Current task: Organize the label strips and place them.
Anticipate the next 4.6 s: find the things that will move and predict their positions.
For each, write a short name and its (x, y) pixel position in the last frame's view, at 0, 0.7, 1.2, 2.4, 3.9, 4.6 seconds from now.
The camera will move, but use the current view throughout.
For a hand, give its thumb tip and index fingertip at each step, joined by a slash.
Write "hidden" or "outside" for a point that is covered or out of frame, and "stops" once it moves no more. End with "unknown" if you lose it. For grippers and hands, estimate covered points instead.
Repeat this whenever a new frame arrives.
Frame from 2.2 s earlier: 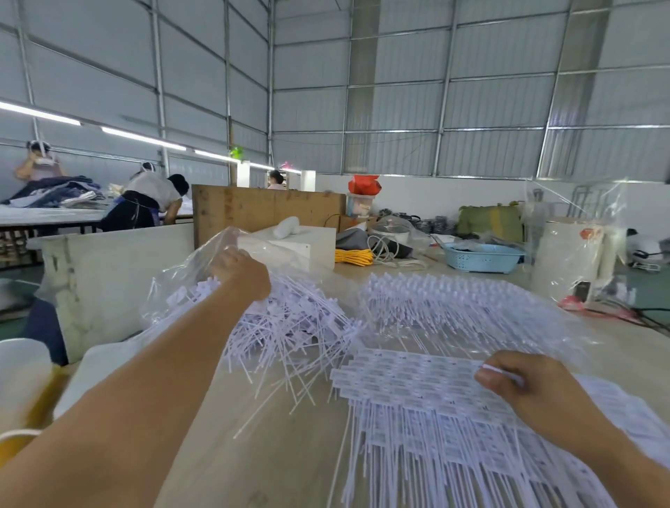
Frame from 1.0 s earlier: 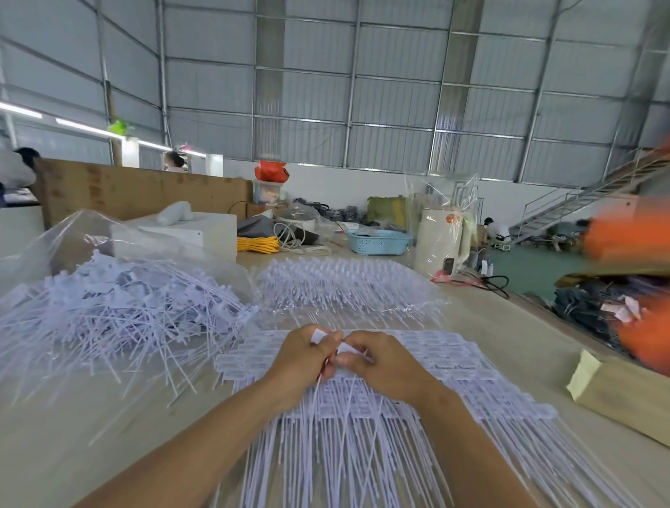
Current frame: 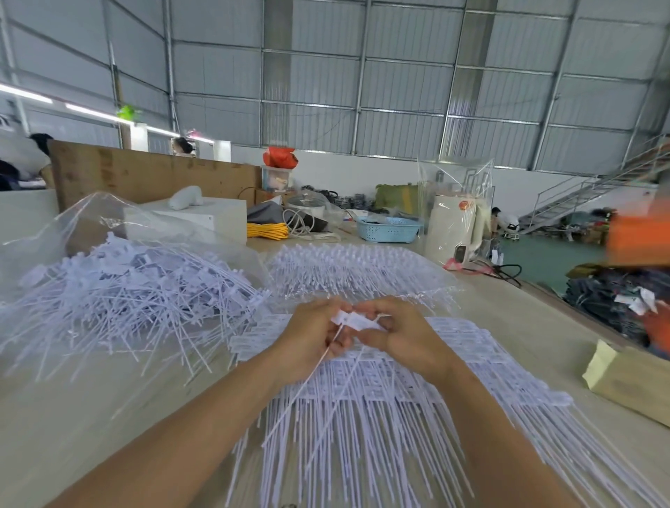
white plastic label strip: (356, 324) (353, 316) (349, 323) (343, 308) hidden hidden
left hand: (344, 297)/(355, 313) (342, 281)/(348, 316) (356, 302)/(350, 322) (338, 263)/(356, 301) (176, 282)/(195, 270) (289, 313)/(291, 316)
right hand: (353, 330)/(345, 311) (349, 324)/(356, 334) (359, 320)/(371, 346) (412, 266)/(413, 285) (380, 296)/(377, 294) (377, 314)/(372, 316)

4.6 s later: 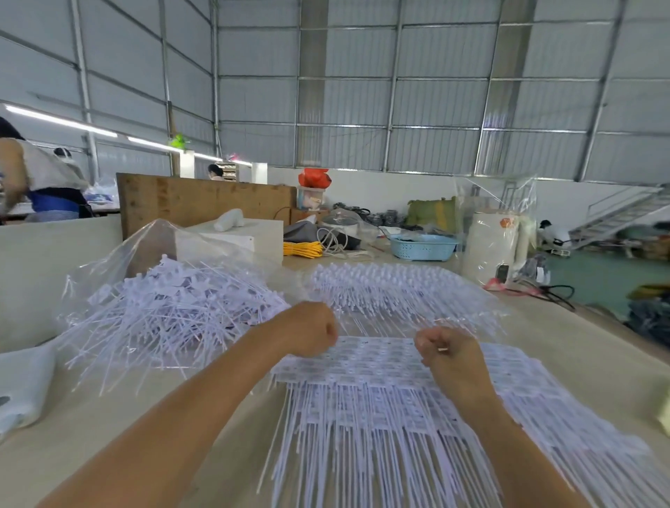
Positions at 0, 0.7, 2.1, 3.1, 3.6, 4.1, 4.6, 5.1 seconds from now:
white plastic label strip: hidden (446, 402) (519, 418) (553, 399) (486, 380) (498, 397) (483, 390) (514, 373)
left hand: (329, 336)/(330, 338) (341, 383)/(326, 374) (387, 332)/(378, 354) (435, 349)/(429, 340) (405, 342)/(407, 333) (396, 323)/(394, 344) (408, 344)/(391, 349) (390, 315)/(412, 333)
right hand: (419, 339)/(414, 342) (393, 373)/(405, 373) (387, 354)/(396, 377) (406, 324)/(406, 334) (412, 327)/(418, 348) (394, 345)/(400, 370) (403, 358)/(420, 380) (388, 325)/(388, 335)

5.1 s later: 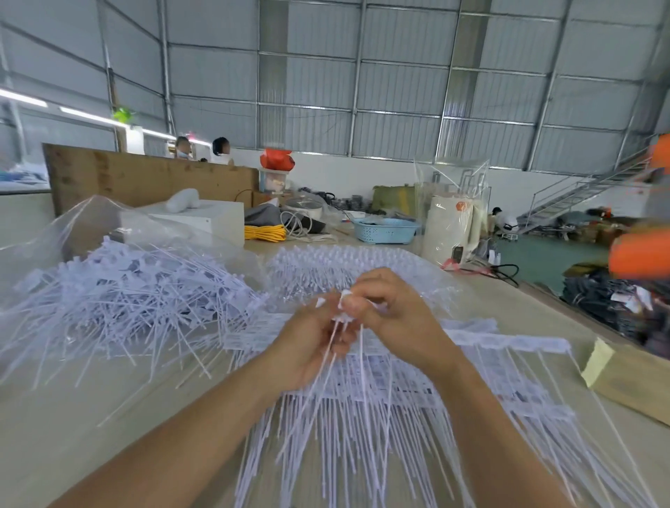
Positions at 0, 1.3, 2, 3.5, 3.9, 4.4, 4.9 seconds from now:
white plastic label strip: (455, 338) (436, 362) (346, 344) (387, 311) (354, 327) (348, 335) (283, 255)
left hand: (345, 290)/(366, 307) (367, 307)/(351, 337) (333, 290)/(371, 323) (337, 290)/(360, 315) (350, 297)/(355, 324) (362, 302)/(352, 332) (293, 210)/(293, 233)
right hand: (341, 298)/(340, 308) (363, 335)/(376, 353) (325, 315)/(331, 327) (374, 275)/(378, 299) (358, 303)/(344, 320) (351, 322)/(375, 350) (364, 321)/(394, 344)

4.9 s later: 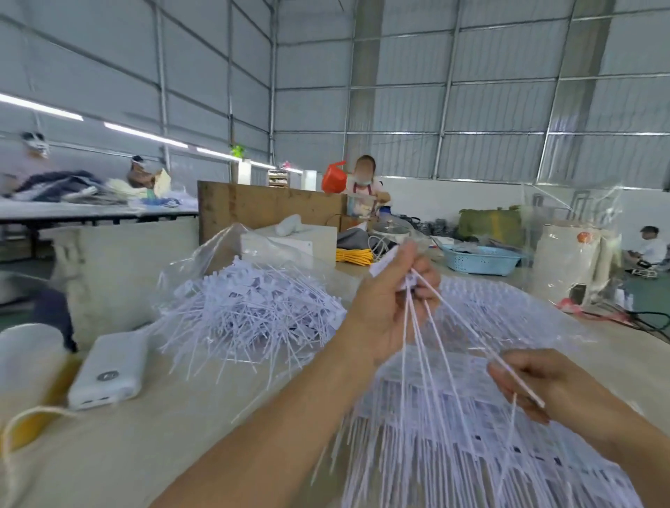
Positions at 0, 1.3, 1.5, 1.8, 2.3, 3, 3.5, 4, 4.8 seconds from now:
clear plastic bag of loose white labels: (249, 306) (249, 306) (249, 306) (249, 306) (249, 306) (252, 294) (248, 290) (255, 290) (277, 292)
left hand: (417, 245)/(420, 268) (254, 279)/(281, 244) (245, 279)/(282, 245) (256, 271)/(272, 242) (278, 299)/(269, 273) (279, 352)/(307, 332) (272, 322)/(304, 309) (275, 316)/(304, 307) (262, 320)/(308, 301)
right hand: (483, 364)/(521, 396) (458, 362)/(500, 393) (459, 365)/(497, 395) (457, 363)/(495, 395) (453, 370)/(486, 401) (326, 376)/(319, 379) (300, 364)/(292, 354) (272, 337)/(287, 329) (290, 454)/(288, 418)

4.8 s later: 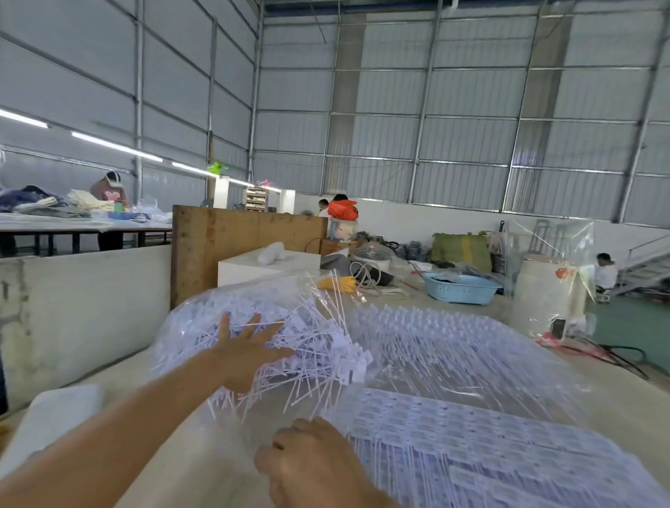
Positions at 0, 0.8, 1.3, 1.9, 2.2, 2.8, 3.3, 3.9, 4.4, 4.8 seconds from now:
white plastic label strip: hidden hidden outside outside outside (523, 462) (503, 439) (516, 464) (507, 445) (508, 454)
clear plastic bag of loose white labels: (262, 337) (244, 349) (239, 345) stops
left hand: (243, 367)/(294, 344) (197, 304)/(200, 293) (121, 287)/(138, 281) outside (435, 463)/(433, 431) (477, 421)/(465, 442) (473, 414)/(475, 432) (488, 430)/(482, 444) (461, 389)/(485, 421) (480, 404)/(499, 445)
right hand: outside/(274, 503) (249, 452)/(263, 423) (286, 447)/(291, 409) outside outside (517, 469)/(530, 467) (490, 432)/(496, 448) (493, 447)/(527, 481) (485, 408)/(483, 423) (459, 428)/(466, 395)

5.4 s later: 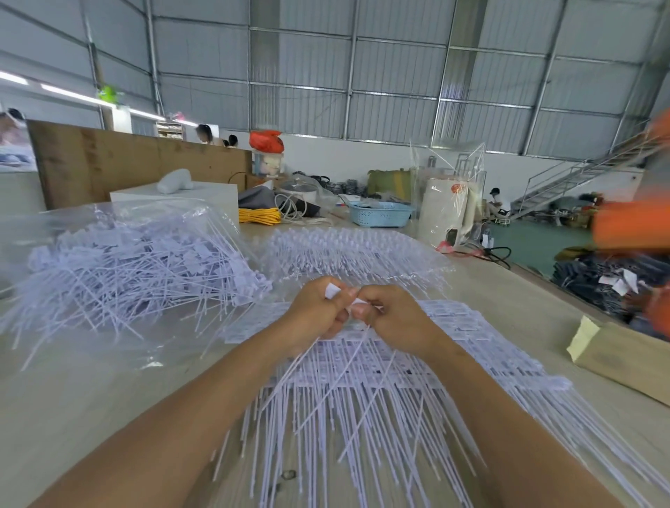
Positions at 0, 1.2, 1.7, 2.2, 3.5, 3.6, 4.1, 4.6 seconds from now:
white plastic label strip: (362, 310) (367, 298) (363, 302) (393, 304) (385, 298) (384, 296) (369, 292) (378, 302)
left hand: (354, 288)/(350, 299) (358, 271)/(357, 291) (362, 287)/(357, 295) (274, 211)/(254, 229) (384, 292)/(379, 313) (366, 289)/(363, 304) (364, 276)/(357, 312) (373, 288)/(354, 312)
right hand: (353, 303)/(355, 314) (365, 275)/(355, 300) (362, 304)/(375, 322) (394, 295)/(417, 312) (360, 329)/(357, 293) (353, 324)/(357, 285) (365, 289)/(369, 310) (371, 295)/(394, 314)

